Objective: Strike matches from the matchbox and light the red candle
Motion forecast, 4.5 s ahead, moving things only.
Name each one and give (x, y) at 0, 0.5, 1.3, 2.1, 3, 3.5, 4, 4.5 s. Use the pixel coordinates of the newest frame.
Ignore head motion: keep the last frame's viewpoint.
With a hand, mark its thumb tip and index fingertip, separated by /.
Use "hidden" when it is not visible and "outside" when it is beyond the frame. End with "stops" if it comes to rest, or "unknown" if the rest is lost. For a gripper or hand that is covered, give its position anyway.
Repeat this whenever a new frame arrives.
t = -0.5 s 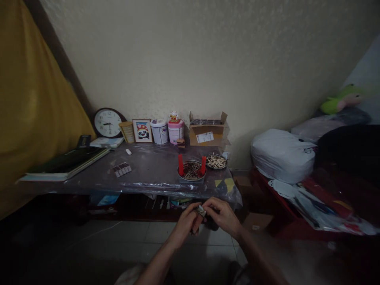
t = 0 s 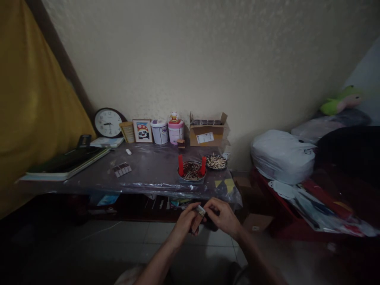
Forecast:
small matchbox: (200, 211) (200, 211) (191, 203) (191, 204) (194, 207) (197, 204) stops
left hand: (198, 212)/(200, 204) (197, 211)/(201, 203) (187, 203)/(191, 194) (187, 202)/(190, 192) (188, 199)/(193, 197) (198, 205)/(197, 196) (195, 202)/(195, 197) (194, 203)/(195, 198)
right hand: (206, 207)/(205, 212) (206, 206)/(204, 210) (197, 214)/(196, 199) (193, 219)/(196, 196) (197, 211)/(197, 198) (202, 205)/(200, 198) (207, 200)/(206, 194) (210, 197)/(208, 195)

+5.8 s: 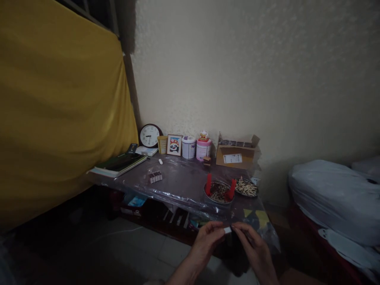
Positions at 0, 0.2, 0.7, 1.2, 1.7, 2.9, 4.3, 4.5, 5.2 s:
small matchbox: (227, 230) (226, 230) (226, 230) (226, 229) (222, 224) (217, 218) stops
wooden matchstick: hidden hidden hidden hidden (231, 221) (249, 215) (243, 195) (241, 190) (240, 182)
left hand: (223, 231)/(223, 226) (222, 230)/(222, 225) (222, 229)/(221, 226) (222, 230)/(221, 225) (219, 223)/(219, 221) (214, 219)/(217, 218) (212, 219)/(213, 220) stops
right hand: (236, 230)/(233, 228) (236, 231)/(233, 228) (236, 231)/(233, 228) (235, 230)/(233, 227) (236, 225)/(232, 222) (256, 219)/(252, 219) (249, 199)/(246, 198) (248, 194)/(248, 194) (246, 184)/(245, 185)

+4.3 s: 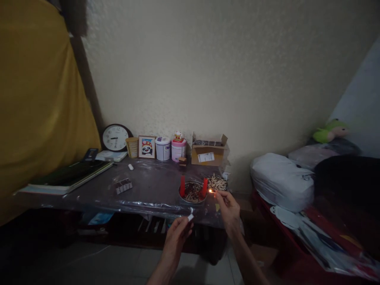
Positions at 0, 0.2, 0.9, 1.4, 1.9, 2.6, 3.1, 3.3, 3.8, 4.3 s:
wooden matchstick: (213, 192) (212, 187) (210, 179) (210, 179) (209, 179) (242, 170) (242, 189) (233, 193) (232, 196) (226, 195)
right hand: (218, 194)/(216, 193) (217, 189)/(217, 189) (215, 181)/(215, 181) (214, 180)/(214, 181) (214, 181)/(213, 181) (244, 172)/(242, 177) (249, 187)/(248, 194) (236, 193)/(238, 195) (239, 199)/(242, 203) (228, 195)/(229, 196)

